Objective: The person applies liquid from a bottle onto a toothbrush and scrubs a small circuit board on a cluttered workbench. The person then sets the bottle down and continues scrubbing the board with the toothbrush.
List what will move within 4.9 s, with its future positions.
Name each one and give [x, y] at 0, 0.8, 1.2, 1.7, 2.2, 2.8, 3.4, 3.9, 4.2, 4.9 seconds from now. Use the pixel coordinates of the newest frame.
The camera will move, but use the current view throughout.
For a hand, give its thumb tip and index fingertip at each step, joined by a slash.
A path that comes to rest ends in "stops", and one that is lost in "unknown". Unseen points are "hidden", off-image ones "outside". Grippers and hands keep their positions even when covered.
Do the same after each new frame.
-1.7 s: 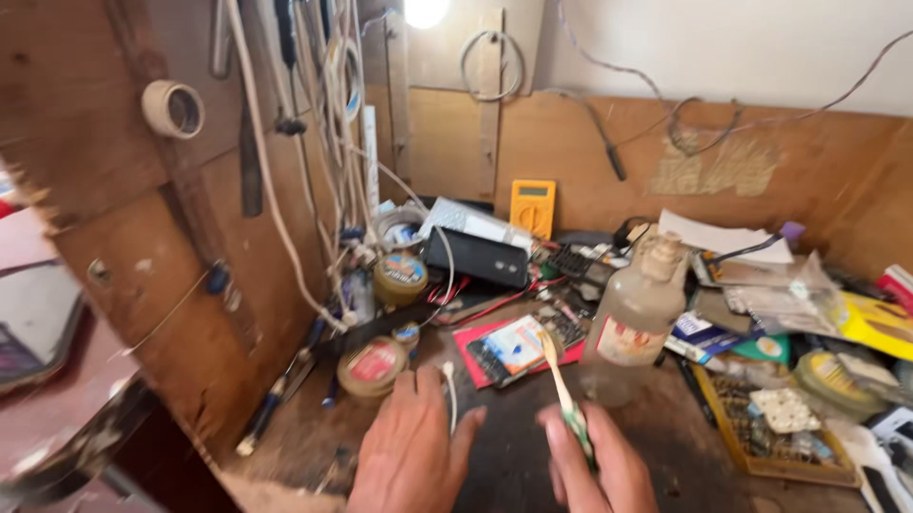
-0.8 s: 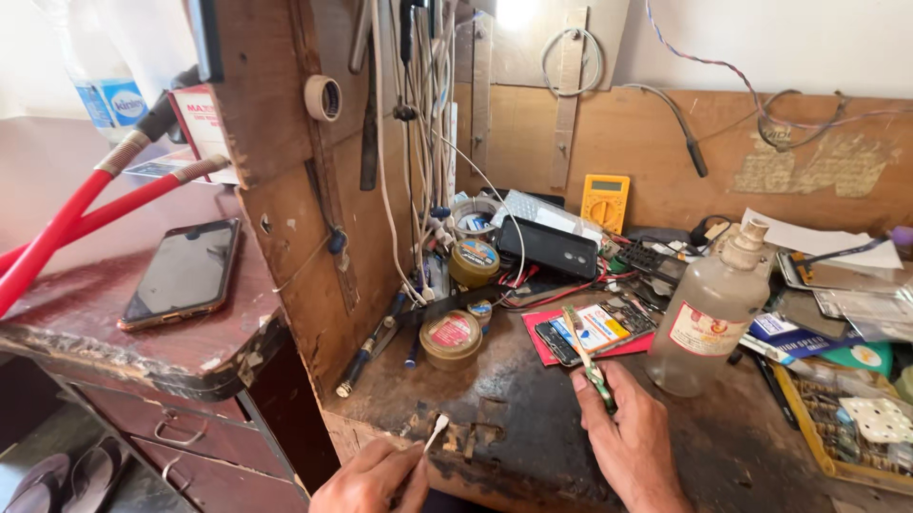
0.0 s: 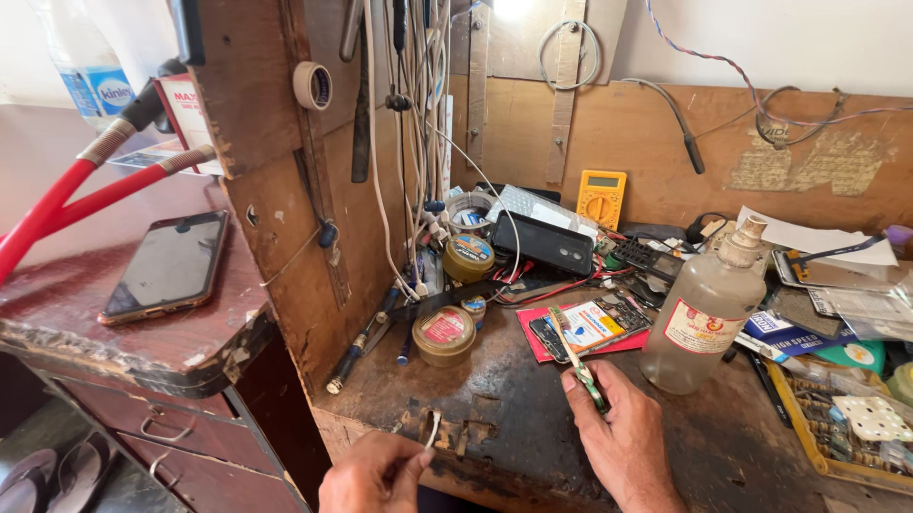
green and cream toothbrush: [576, 365] [573, 365] [574, 363] [574, 363] [575, 365] [576, 364] [576, 365] [513, 371] [452, 376] [486, 358]
white charging cable: [431, 439] [428, 443] [426, 439] [421, 445] [419, 437] [433, 426] [435, 420] [430, 424] [423, 437] [429, 435]
left hand: [429, 450]/[417, 444] [423, 446]/[417, 463] [422, 450]/[412, 464] [414, 450]/[408, 453] [415, 449]/[405, 418] [423, 440]/[427, 406] [425, 434]/[435, 382] [417, 446]/[416, 396] [411, 451]/[385, 423] [429, 441]/[419, 453]
right hand: [572, 377]/[577, 378] [566, 377]/[574, 379] [568, 377]/[575, 380] [569, 379]/[577, 380] [568, 378]/[578, 382] [570, 378]/[578, 382] [569, 378]/[580, 385] [501, 386]/[518, 380] [430, 414]/[463, 397] [462, 376]/[491, 387]

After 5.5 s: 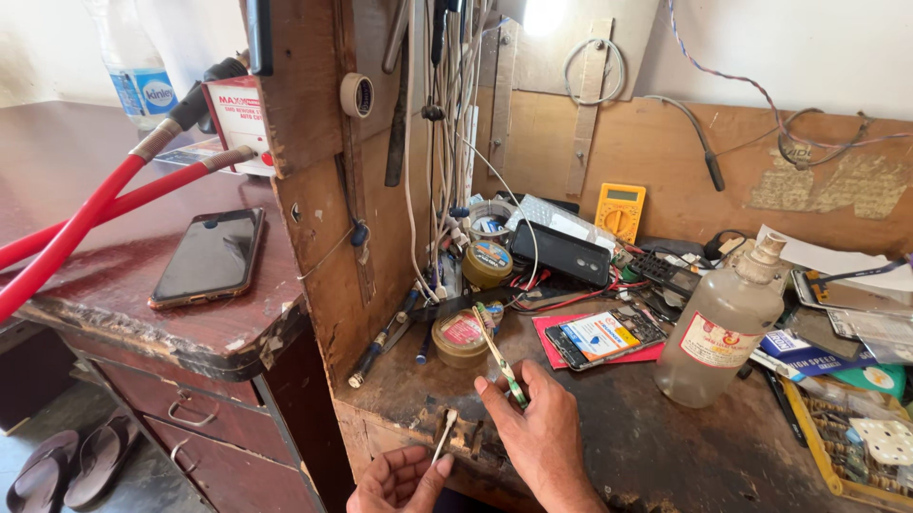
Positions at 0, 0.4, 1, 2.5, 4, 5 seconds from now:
green and cream toothbrush: [502, 363] [503, 365] [504, 365] [503, 374] [499, 372] [542, 368]
left hand: [442, 456]/[416, 457] [413, 452]/[392, 452] [407, 441]/[396, 432] [430, 286]/[432, 290] [434, 283]/[441, 268] [450, 326]/[446, 308]
right hand: [481, 383]/[506, 395] [483, 385]/[507, 400] [483, 386]/[505, 400] [481, 388]/[508, 401] [483, 395]/[505, 405] [531, 373]/[535, 384]

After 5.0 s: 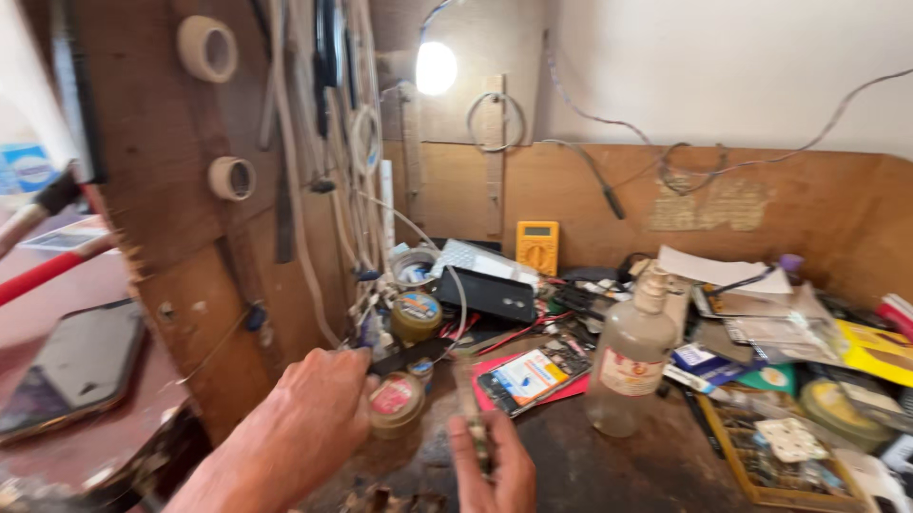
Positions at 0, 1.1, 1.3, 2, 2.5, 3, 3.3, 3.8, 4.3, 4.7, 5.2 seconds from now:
green and cream toothbrush: [472, 418] [660, 298] [673, 297] [706, 287] [740, 297] [766, 307] [814, 304] [709, 374] [695, 370] [676, 370] [658, 353]
translucent plastic bottle with red and white label: [632, 362] [604, 359] [607, 361] [606, 357] [624, 367] [628, 370] [618, 362] [570, 311] [541, 302] [535, 306] [541, 286]
beige nozzle bottle cap: [652, 288] hidden hidden hidden [714, 328] [745, 320] [769, 317] [698, 394] [707, 370] stops
left hand: [367, 395]/[364, 375] [646, 384]/[618, 308] [646, 384]/[622, 310] [645, 385]/[623, 306] [652, 397]/[645, 320] [658, 399]/[652, 324] [652, 392]/[641, 315] [616, 348]/[602, 272] [568, 343]/[588, 282] [558, 348]/[584, 291] [552, 320]/[604, 281]
right hand: [461, 425]/[468, 435] [633, 307]/[670, 312] [648, 318]/[670, 307] [661, 320]/[674, 312] [690, 334]/[699, 337] [703, 359]/[700, 334] [737, 343]/[737, 335] [683, 392]/[718, 376] [715, 384]/[709, 380] [684, 389]/[684, 358] [679, 367]/[662, 337]

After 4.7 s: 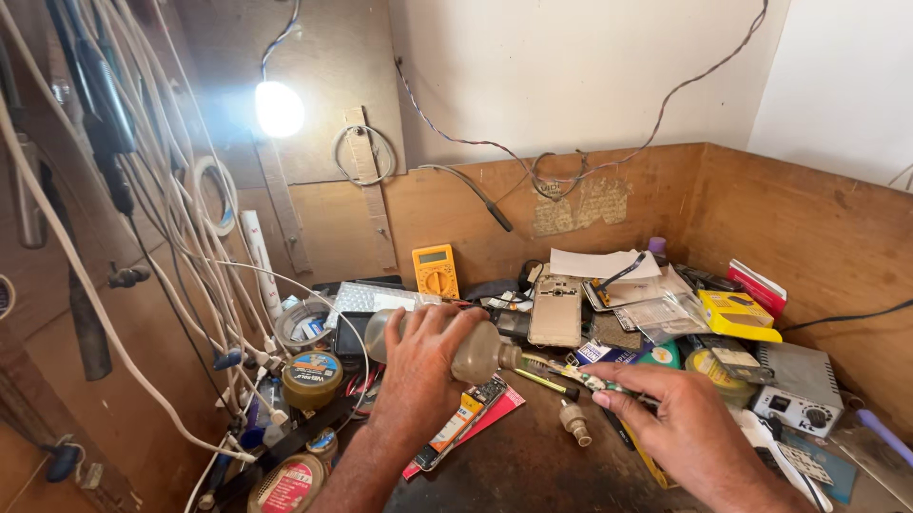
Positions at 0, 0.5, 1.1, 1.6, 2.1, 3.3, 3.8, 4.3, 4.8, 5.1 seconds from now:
green and cream toothbrush: [582, 378] [563, 365] [567, 358] [559, 365] [565, 358] [568, 338] [606, 331] [593, 385] [611, 264] [607, 260]
translucent plastic bottle with red and white label: [437, 343] [438, 320] [449, 310] [450, 318] [441, 311] [425, 328] [448, 307] [476, 353] [504, 361] [487, 354]
beige nozzle bottle cap: [573, 423] [573, 423] [573, 423] [573, 423] [573, 423] [573, 423] [573, 423] [588, 409] [572, 285] [576, 281]
left hand: [468, 382]/[481, 319] [458, 353]/[499, 304] [466, 344]/[508, 297] [457, 355]/[506, 302] [457, 347]/[501, 297] [469, 367]/[465, 285] [499, 338]/[456, 264] [533, 366]/[484, 302] [560, 396]/[513, 311] [540, 385]/[506, 297]
right hand: [592, 397]/[588, 363] [583, 377]/[563, 349] [583, 369]/[562, 345] [581, 367]/[562, 363] [577, 367]/[547, 339] [601, 343]/[583, 340] [620, 358]/[611, 348] [582, 422]/[605, 411] [589, 315]/[584, 293] [586, 313]/[577, 288]

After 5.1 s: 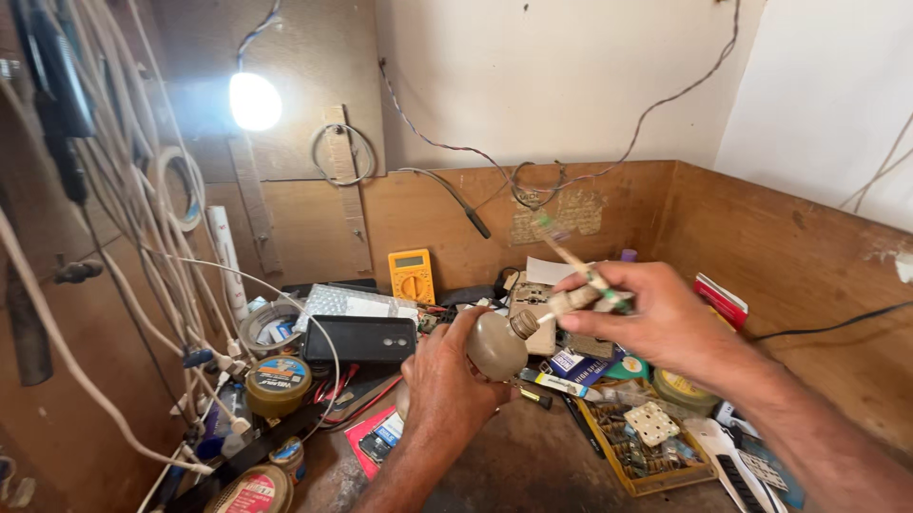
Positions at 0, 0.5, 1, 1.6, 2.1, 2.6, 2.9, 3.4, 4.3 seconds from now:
green and cream toothbrush: [586, 272] [548, 296] [543, 300] [546, 304] [540, 306] [566, 328] [537, 374] [523, 381] [529, 374]
translucent plastic bottle with red and white label: [462, 365] [460, 359] [451, 361] [455, 368] [452, 372] [433, 333] [437, 278] [474, 259] [459, 260]
beige nozzle bottle cap: [571, 301] [540, 328] [531, 332] [532, 333] [526, 340] [481, 274] [440, 203] [468, 199] [437, 210]
left hand: [515, 398]/[484, 306] [490, 384]/[490, 303] [484, 388]/[482, 307] [488, 395]/[486, 314] [486, 403]/[485, 317] [480, 344]/[429, 302] [476, 263]/[417, 254] [500, 245]/[460, 247] [489, 267]/[434, 253]
right hand: [564, 325]/[556, 299] [535, 331]/[560, 340] [512, 336]/[527, 304] [512, 342]/[524, 310] [514, 335]/[525, 335] [529, 339]/[539, 342] [514, 376]/[524, 369] stops

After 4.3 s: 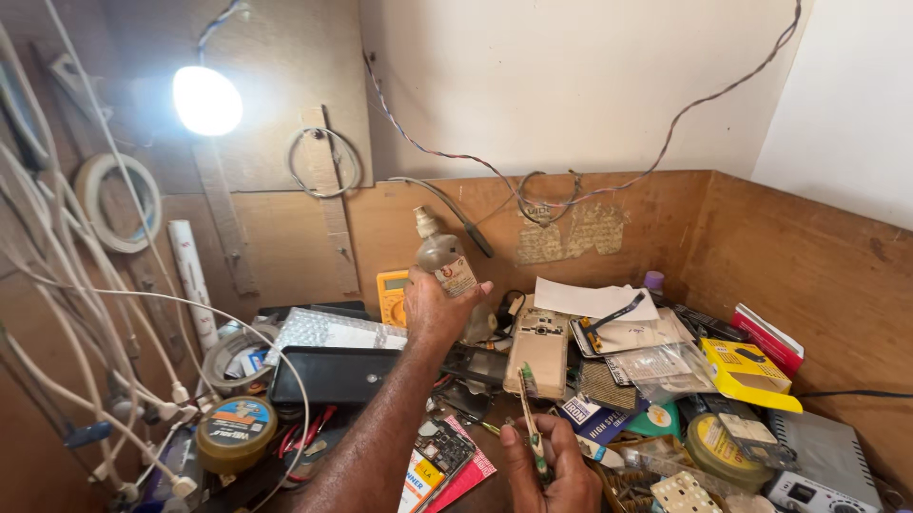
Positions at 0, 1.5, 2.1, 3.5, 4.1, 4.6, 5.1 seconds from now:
green and cream toothbrush: [532, 427] [503, 424] [473, 466] [471, 453] [471, 456] [470, 470] [469, 474]
translucent plastic bottle with red and white label: [454, 281] [424, 287] stops
beige nozzle bottle cap: [427, 224] [394, 227] stops
left hand: [488, 289]/[425, 271] [426, 492]/[372, 413] [423, 489]/[367, 413] [415, 491]/[367, 421] stops
right hand: [509, 426]/[525, 421] [498, 438]/[510, 424] [472, 482]/[453, 429] [471, 481]/[456, 441] stops

